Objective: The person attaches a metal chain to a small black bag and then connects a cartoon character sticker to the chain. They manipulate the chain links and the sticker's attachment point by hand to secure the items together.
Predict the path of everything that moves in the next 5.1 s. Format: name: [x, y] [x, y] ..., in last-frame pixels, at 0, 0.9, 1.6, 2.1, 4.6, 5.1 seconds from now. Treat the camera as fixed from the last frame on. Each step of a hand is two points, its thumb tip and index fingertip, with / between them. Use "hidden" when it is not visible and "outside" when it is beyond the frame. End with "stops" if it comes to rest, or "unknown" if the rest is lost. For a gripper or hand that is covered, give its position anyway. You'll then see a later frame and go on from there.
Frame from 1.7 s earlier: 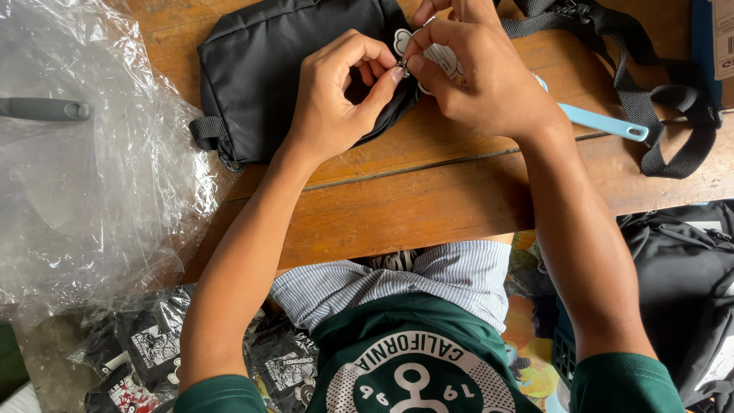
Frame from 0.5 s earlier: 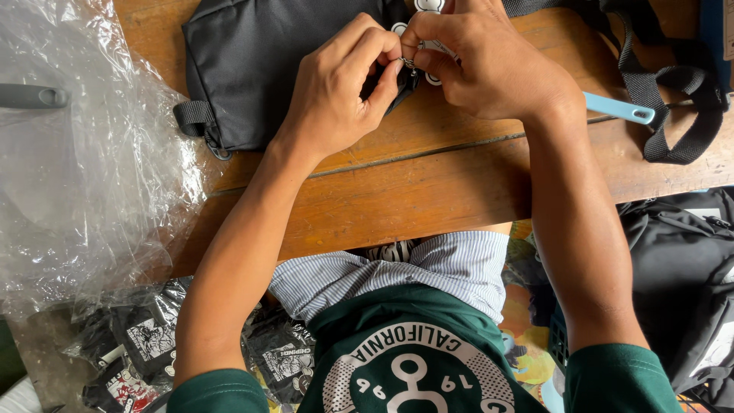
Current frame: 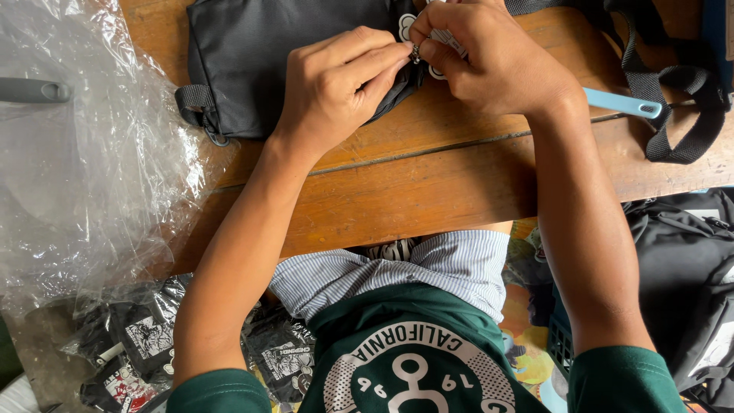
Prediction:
black pouch with Shanks print: [287, 55] [280, 64] [281, 66] [286, 67] [273, 43] [306, 49]
cartoon skull tag with chain: [438, 41] [432, 39] [429, 37] [448, 55] outside [362, 15]
left hand: [403, 49]/[409, 50] [389, 46]/[384, 56] [386, 44]/[382, 63] [374, 55]/[368, 76] unknown
right hand: [426, 47]/[420, 52] [416, 41]/[410, 44] [401, 42]/[393, 13] [432, 35]/[444, 19] [364, 92]/[353, 22] [361, 68]/[390, 37]

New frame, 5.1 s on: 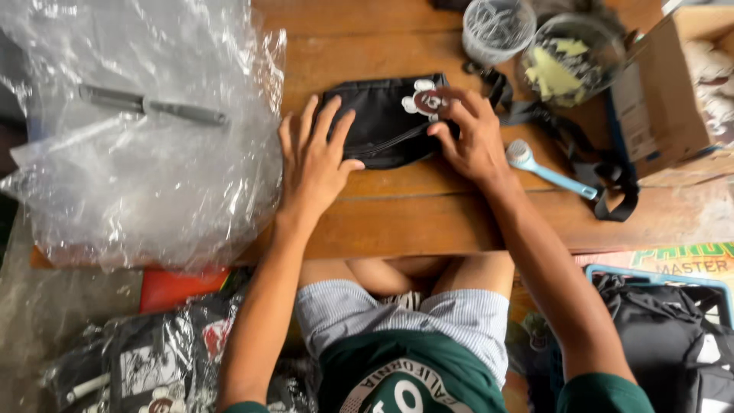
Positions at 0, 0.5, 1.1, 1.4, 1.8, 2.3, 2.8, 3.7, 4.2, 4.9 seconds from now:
black pouch with Shanks print: [384, 120] [420, 101] [385, 134] [361, 135] [381, 123] [393, 124] [363, 140] [369, 143] [381, 121] [385, 112]
cartoon skull tag with chain: [428, 101] [442, 113] [458, 128] [466, 135] [482, 81] [448, 98] [477, 91] [422, 131] [393, 42] [393, 42]
black shoulder strap: [564, 135] [564, 135] [564, 135] [564, 135] [564, 135] [564, 135] [564, 135] [564, 135] [564, 135] [563, 103]
left hand: [360, 161]/[352, 119] [370, 90]/[365, 75] [309, 67]/[330, 57] [301, 59]/[314, 70] [332, 66]/[333, 79] [362, 81]/[349, 53] [446, 131]/[438, 87] [383, 84]/[387, 78] [403, 103]/[398, 76] [412, 95]/[416, 70]
right hand: [424, 125]/[439, 115] [554, 51]/[543, 56] [508, 88]/[439, 73] [465, 125]/[458, 89] [481, 88]/[513, 56] [448, 114]/[444, 103] [499, 90]/[501, 72] [419, 147]/[413, 147] [511, 107]/[507, 100] [550, 113]/[555, 103]

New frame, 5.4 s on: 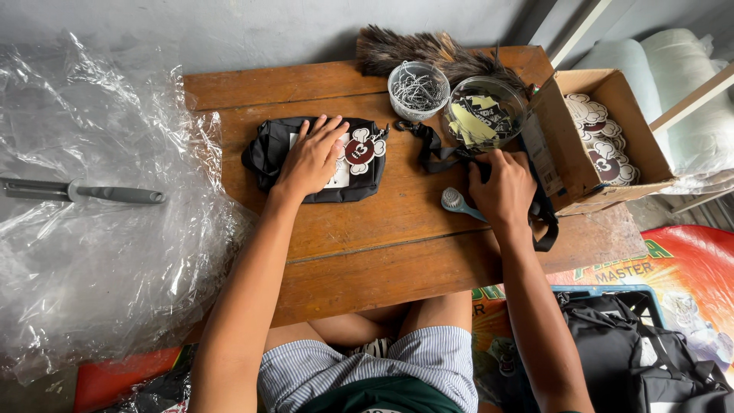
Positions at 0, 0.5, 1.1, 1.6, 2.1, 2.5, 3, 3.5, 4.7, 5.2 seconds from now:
black pouch with Shanks print: [319, 159] [320, 152] [298, 118] stops
clear plastic bag: hidden hidden hidden [141, 199] [165, 186] [297, 181] [309, 225] [338, 231] [411, 217] [349, 226]
gray peeler: [80, 193] [80, 193] [80, 193] [72, 195] [3, 173] [35, 198] [54, 206] [82, 204] stops
black shoulder strap: [484, 166] [465, 162] [475, 183] stops
left hand: [340, 144]/[349, 125] [331, 160]/[323, 158] [293, 154]/[286, 141] [102, 222]/[112, 181] [14, 199]/outside [57, 214]/[75, 173] [177, 227]/[175, 195] [339, 273]/[341, 230] [375, 240]/[442, 197] [221, 232]/[260, 178]
right hand: [475, 165]/[480, 158] [464, 165]/[473, 152] [304, 172]/[306, 164] [162, 159]/[172, 149] [184, 134]/[201, 134] [387, 161]/[390, 172] [421, 247]/[421, 247] [448, 255]/[445, 234] [438, 274]/[455, 229] [443, 275]/[432, 195]

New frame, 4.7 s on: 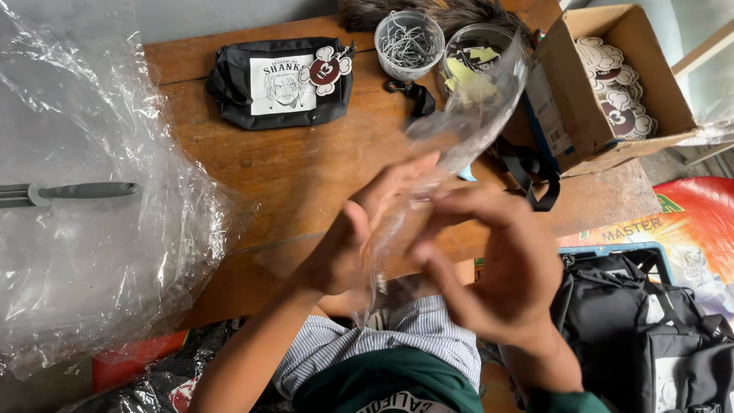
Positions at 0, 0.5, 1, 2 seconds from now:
clear plastic bag: [396, 189] [331, 203] [351, 237] [364, 223]
left hand: [351, 220]/[433, 163] [182, 219]/[221, 154] [253, 256]/[215, 223] [364, 229]/[353, 186]
right hand: [428, 255]/[446, 201] [433, 256]/[418, 162] [390, 221]/[384, 182] [444, 173]/[450, 149]

